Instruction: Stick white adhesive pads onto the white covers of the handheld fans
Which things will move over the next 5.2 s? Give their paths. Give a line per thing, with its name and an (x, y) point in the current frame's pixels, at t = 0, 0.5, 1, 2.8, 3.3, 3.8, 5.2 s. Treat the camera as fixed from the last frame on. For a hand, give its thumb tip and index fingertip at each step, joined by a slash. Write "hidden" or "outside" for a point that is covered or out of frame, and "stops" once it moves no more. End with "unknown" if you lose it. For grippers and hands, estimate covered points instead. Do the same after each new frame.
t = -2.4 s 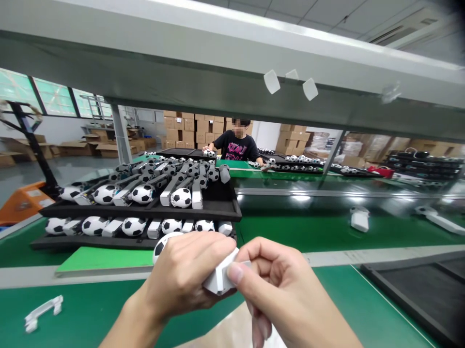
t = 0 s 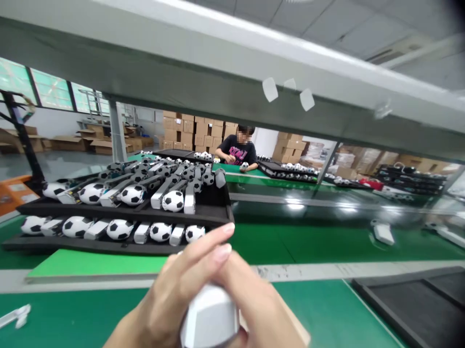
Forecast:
white soccer-ball handheld fan: hidden (252, 229) (288, 226) stops
white soccer-ball handheld fan: (190, 197) (190, 197) (179, 197) (165, 238) (171, 266) (174, 273) (181, 272)
left hand: (226, 320)/(222, 255) (191, 243)/(203, 232) (139, 209)/(151, 210) (199, 239)/(190, 228) (219, 279)/(212, 256) (219, 288)/(214, 267) (218, 284)/(215, 266)
right hand: (215, 259)/(221, 251) (256, 238)/(255, 240) (180, 198)/(188, 192) unknown

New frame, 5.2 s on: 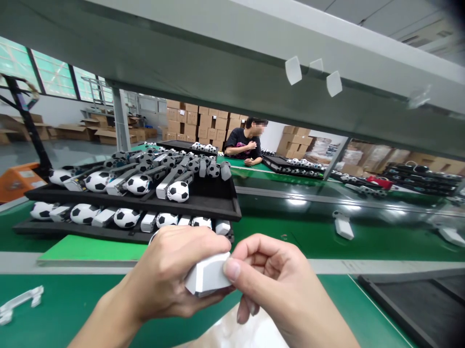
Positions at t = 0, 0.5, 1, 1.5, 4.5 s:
white soccer-ball handheld fan: (201, 271) (200, 285) (200, 300) (207, 290) (361, 227)
white adhesive pad: (216, 276) (205, 297) (204, 317) (212, 303) hidden
left hand: (233, 279)/(229, 260) (232, 312)/(232, 221) (204, 285)/(224, 226) unknown
right hand: (211, 269)/(232, 276) (206, 269)/(189, 261) (203, 320)/(172, 260) (206, 313)/(177, 266) (269, 247)/(266, 253)

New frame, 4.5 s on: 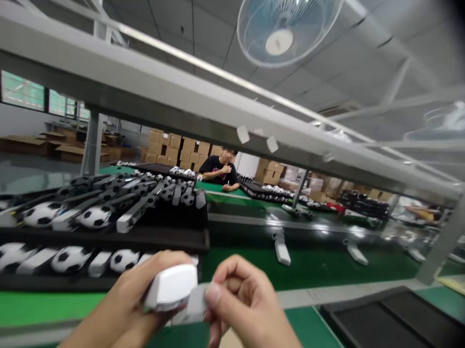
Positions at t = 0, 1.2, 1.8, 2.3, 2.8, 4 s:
white soccer-ball handheld fan: hidden (170, 311) (171, 312) (171, 313) (156, 310) (226, 254)
white soccer-ball handheld fan: (137, 211) (137, 211) (137, 211) (137, 211) (137, 211) (106, 212)
white adhesive pad: (198, 300) (187, 322) (188, 321) (186, 323) (175, 325) hidden
right hand: (204, 284)/(215, 290) (185, 318)/(204, 319) (182, 322)/(205, 317) (183, 322)/(203, 318) (226, 267)/(210, 294) (108, 228)/(120, 219)

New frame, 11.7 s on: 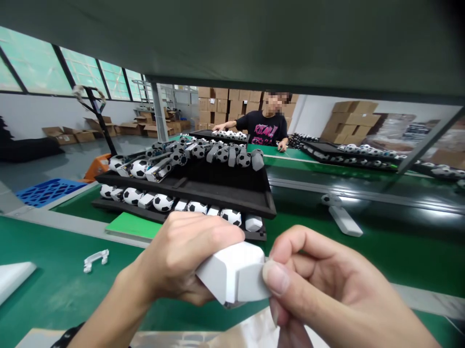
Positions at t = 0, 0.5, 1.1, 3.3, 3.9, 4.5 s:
white soccer-ball handheld fan: (225, 271) (223, 272) (223, 274) (340, 233) stops
white soccer-ball handheld fan: (160, 169) (160, 169) (160, 169) hidden (226, 251) (241, 263)
white adhesive pad: (252, 282) (249, 288) (249, 294) hidden hidden hidden
right hand: (245, 274)/(272, 283) (238, 274)/(270, 288) (239, 281)/(274, 297) unknown

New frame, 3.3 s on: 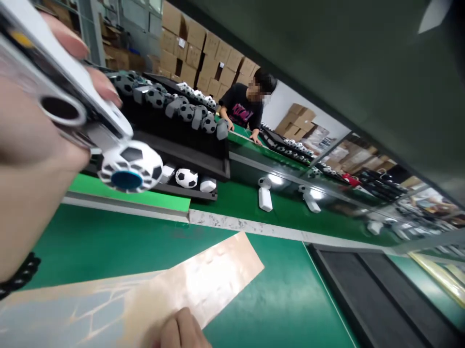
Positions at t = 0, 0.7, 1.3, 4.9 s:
white soccer-ball handheld fan: hidden (180, 177) (197, 190) (300, 186)
white soccer-ball handheld fan: (34, 67) (34, 67) (34, 67) (172, 141)

